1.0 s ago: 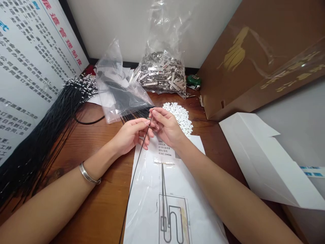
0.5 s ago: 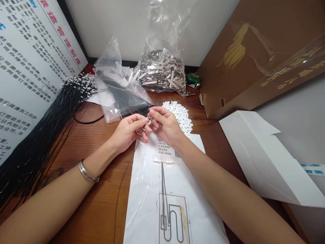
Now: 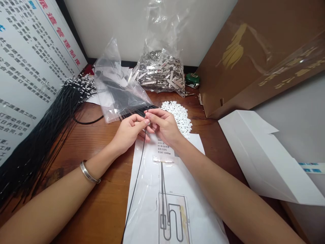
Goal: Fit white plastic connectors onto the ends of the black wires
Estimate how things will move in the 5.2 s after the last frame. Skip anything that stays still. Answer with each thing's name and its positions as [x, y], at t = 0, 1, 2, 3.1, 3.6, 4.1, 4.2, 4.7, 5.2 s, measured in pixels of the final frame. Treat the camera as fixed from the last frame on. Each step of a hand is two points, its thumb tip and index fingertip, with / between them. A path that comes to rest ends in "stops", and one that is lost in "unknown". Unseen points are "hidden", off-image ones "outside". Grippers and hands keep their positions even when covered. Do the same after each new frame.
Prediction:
thin black wire: [137, 178] [135, 178] [135, 176] [131, 179] [130, 179] [128, 179] [127, 179] [124, 180] [121, 180]
left hand: [156, 120]/[145, 124] [156, 122]/[145, 129] [152, 119]/[147, 127] [146, 113]/[145, 119] [145, 115]/[142, 114] [146, 116]/[143, 119] [147, 115]/[143, 118] [149, 113]/[144, 118] [150, 118]/[145, 121]
right hand: [146, 114]/[147, 113] [146, 113]/[148, 113] [145, 114]/[145, 113] [145, 114]/[148, 112] [146, 112]/[145, 109] [148, 112]/[150, 111] [147, 113]/[148, 111] [144, 117]/[145, 115] [145, 114]/[150, 125]

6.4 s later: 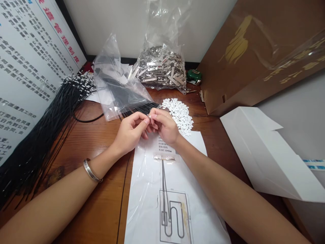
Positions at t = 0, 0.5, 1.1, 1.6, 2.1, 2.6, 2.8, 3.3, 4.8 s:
left hand: [155, 119]/[149, 125] [153, 120]/[149, 125] [151, 121]/[148, 125] [150, 121]/[148, 125] [149, 121]/[145, 125] [148, 121]/[144, 125] [147, 121]/[143, 125] [148, 119]/[145, 124] [149, 118]/[145, 123]

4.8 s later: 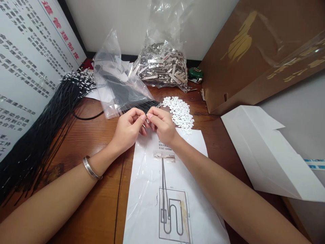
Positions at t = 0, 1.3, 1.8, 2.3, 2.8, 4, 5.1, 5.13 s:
thin black wire: [121, 178] [122, 178] [123, 178] [121, 178] [121, 179] [125, 178] [109, 143] [109, 141]
small white plastic connector: [147, 116] [148, 115] [148, 115] [148, 115] [148, 116] [153, 110] [165, 101] [165, 101]
left hand: [149, 116]/[145, 121] [150, 116]/[144, 121] [152, 115]/[143, 121] [151, 114]/[146, 123] [152, 115]/[145, 125] [154, 115]/[148, 124] [136, 105]/[144, 126] [134, 104]/[143, 127]
right hand: [147, 114]/[152, 124] [149, 115]/[152, 125] [149, 115]/[151, 126] [150, 114]/[154, 124] [148, 115]/[154, 125] [147, 112]/[155, 122] [162, 99]/[163, 111] [162, 99]/[162, 110]

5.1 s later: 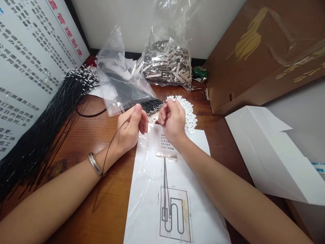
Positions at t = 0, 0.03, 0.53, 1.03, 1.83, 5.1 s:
thin black wire: [112, 140] [112, 138] [109, 115] [108, 103] hidden hidden
small white plastic connector: [169, 100] [169, 100] [155, 107] [156, 104] hidden hidden
left hand: [141, 102]/[147, 124] [139, 101]/[146, 125] [127, 93]/[136, 120] [78, 87]/[106, 95] unknown
right hand: [166, 97]/[167, 109] [166, 97]/[166, 108] [152, 105]/[151, 119] [155, 101]/[154, 115] [170, 111]/[170, 109] unknown

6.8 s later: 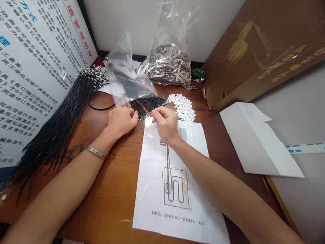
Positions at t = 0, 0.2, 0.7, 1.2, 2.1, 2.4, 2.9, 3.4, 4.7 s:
thin black wire: [139, 110] [142, 113] [143, 113] [143, 112] [142, 169] [142, 174] [129, 173] [121, 174] [124, 168]
small white plastic connector: hidden hidden hidden hidden hidden hidden hidden [175, 111] [154, 108]
left hand: [136, 113]/[132, 121] [143, 116]/[136, 122] [144, 115]/[136, 118] unknown
right hand: [153, 111]/[152, 120] [155, 117]/[157, 125] [176, 103]/[178, 113] [174, 99]/[178, 105] [151, 109]/[153, 107] [141, 120]/[144, 120] [178, 106]/[176, 106] [176, 112]/[175, 112] [154, 109]/[156, 108]

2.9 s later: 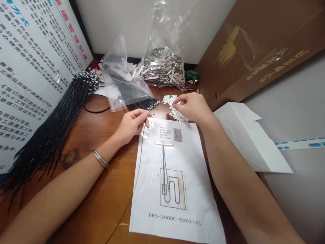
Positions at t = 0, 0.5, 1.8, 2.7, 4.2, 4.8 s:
thin black wire: [124, 176] [116, 177] [120, 171] [122, 172] stops
small white plastic connector: hidden [170, 112] [149, 110] stops
right hand: [173, 107]/[170, 107] [171, 113]/[170, 113] [148, 111]/[150, 110] [149, 107]/[152, 100] [148, 110]/[149, 107] [147, 110]/[149, 108]

